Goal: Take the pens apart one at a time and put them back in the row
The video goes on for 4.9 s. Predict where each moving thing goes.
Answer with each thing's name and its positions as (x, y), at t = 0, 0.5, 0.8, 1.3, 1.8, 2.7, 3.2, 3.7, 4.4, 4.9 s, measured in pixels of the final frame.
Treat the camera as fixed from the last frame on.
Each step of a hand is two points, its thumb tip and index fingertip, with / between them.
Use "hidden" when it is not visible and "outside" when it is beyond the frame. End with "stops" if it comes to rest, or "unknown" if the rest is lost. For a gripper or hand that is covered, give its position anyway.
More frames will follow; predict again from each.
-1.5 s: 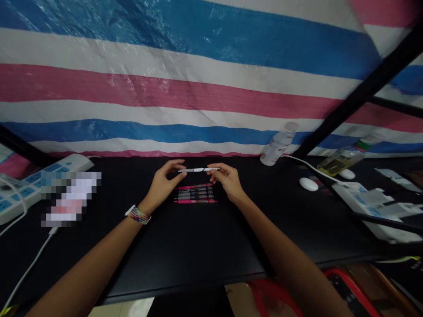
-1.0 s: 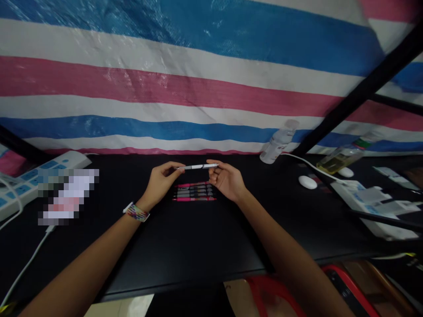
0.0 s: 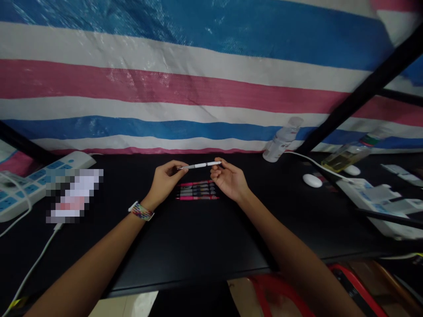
white pen: (200, 165) (200, 165) (199, 165) (199, 165) (198, 176) (198, 180) stops
pink pen: (198, 198) (198, 198) (198, 198) (198, 198) (198, 198) (195, 198) (196, 205) (201, 176) (200, 169) (200, 168)
left hand: (189, 169)/(188, 167) (189, 169)/(188, 167) (188, 168)/(187, 166) (189, 169)/(187, 167) (190, 177)/(191, 178) (187, 172)/(191, 178) (187, 171)/(190, 177) (195, 175)/(195, 177) (188, 169)/(187, 174) (188, 168)/(188, 170)
right hand: (220, 160)/(216, 159) (220, 161)/(216, 159) (219, 162)/(216, 160) (221, 160)/(216, 159) (209, 174)/(204, 175) (193, 195)/(196, 201) (191, 206)/(194, 206) (202, 178)/(202, 176) (211, 170)/(212, 167) (214, 168)/(215, 165)

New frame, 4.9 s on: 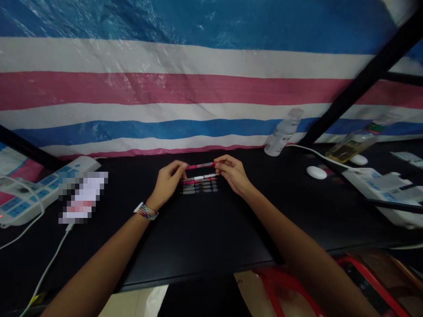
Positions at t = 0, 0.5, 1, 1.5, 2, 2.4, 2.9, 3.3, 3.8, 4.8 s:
left hand: (188, 166)/(189, 169) (190, 167)/(189, 168) (187, 163)/(186, 175) (184, 162)/(180, 163) (183, 166)/(179, 159) (182, 165)/(177, 159) (183, 167)/(178, 159) (187, 163)/(184, 167) (187, 164)/(189, 164) (190, 167)/(191, 169)
right hand: (214, 165)/(215, 162) (216, 165)/(217, 161) (217, 164)/(218, 161) (223, 161)/(225, 158) (226, 160)/(227, 157) (228, 160)/(229, 156) (225, 160)/(227, 157) (215, 165)/(216, 162) stops

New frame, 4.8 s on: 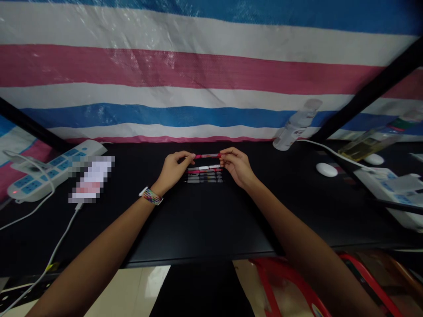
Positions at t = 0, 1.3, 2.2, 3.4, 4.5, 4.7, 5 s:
left hand: (195, 155)/(196, 158) (198, 155)/(197, 157) (198, 154)/(196, 153) (197, 155)/(195, 150) stops
right hand: (220, 156)/(222, 154) (220, 156)/(221, 153) (226, 148)/(212, 146) (225, 148)/(220, 147) (225, 147)/(218, 142) (223, 148)/(219, 144) (224, 146)/(213, 145)

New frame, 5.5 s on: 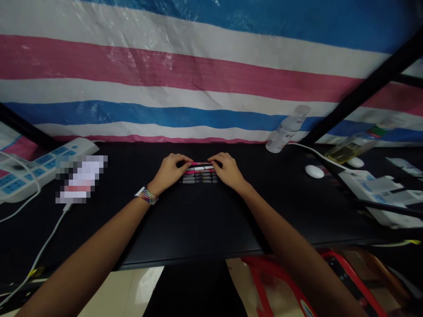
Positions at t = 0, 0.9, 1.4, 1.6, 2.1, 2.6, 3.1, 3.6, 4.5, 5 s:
left hand: (190, 163)/(194, 163) (197, 160)/(198, 162) (193, 158)/(195, 162) (193, 157)/(195, 160) (193, 157)/(196, 162) (192, 157)/(195, 162) (192, 157)/(195, 162) (191, 156)/(194, 161) (180, 153)/(184, 156) (196, 161)/(198, 162)
right hand: (213, 161)/(206, 162) (207, 163)/(201, 158) (212, 160)/(206, 158) (211, 160)/(205, 158) (211, 159)/(205, 157) (213, 158)/(208, 157) (213, 157)/(208, 158) (211, 155)/(205, 159) (210, 161)/(206, 166) (203, 164)/(197, 160)

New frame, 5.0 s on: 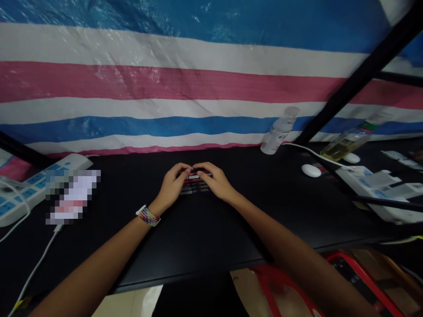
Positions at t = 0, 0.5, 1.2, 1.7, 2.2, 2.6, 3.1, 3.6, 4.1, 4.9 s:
black pen with gray grip: (195, 191) (195, 191) (195, 191) (195, 191) (195, 191) (195, 191) (192, 196) (195, 188) (196, 166) (195, 166)
left hand: (190, 169)/(193, 170) (186, 166)/(189, 169) (183, 165)/(187, 169) (182, 165)/(186, 168) (183, 165)/(187, 168) (181, 164)/(185, 167) (178, 164)/(183, 167) (183, 165)/(188, 169) stops
right hand: (197, 172)/(191, 169) (205, 166)/(198, 162) (206, 163)/(200, 164) (207, 166)/(201, 163) (205, 166)/(198, 166) (204, 166)/(198, 167) (190, 193)/(192, 197) (192, 190)/(192, 191) (206, 162)/(206, 164) (206, 163)/(206, 161)

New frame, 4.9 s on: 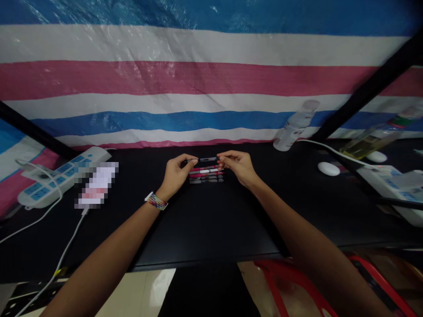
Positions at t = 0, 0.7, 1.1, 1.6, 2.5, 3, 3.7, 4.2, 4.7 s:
black pen with gray grip: (207, 159) (208, 160) (208, 162) (207, 157) (206, 156) (207, 152) (209, 150) (210, 150) (204, 156)
left hand: (198, 159)/(199, 160) (199, 162)/(203, 160) (199, 162)/(202, 162) (197, 158)/(197, 161) (192, 154)/(192, 160) (188, 154)/(188, 150) (187, 152)/(186, 153) (187, 155)/(186, 150) (190, 152)/(190, 164)
right hand: (218, 156)/(218, 154) (219, 154)/(219, 155) (218, 157)/(219, 158) (220, 156)/(220, 154) (221, 152)/(222, 152) (227, 149)/(227, 149) (233, 149)/(232, 147) (234, 148)/(234, 147) (220, 155)/(220, 153)

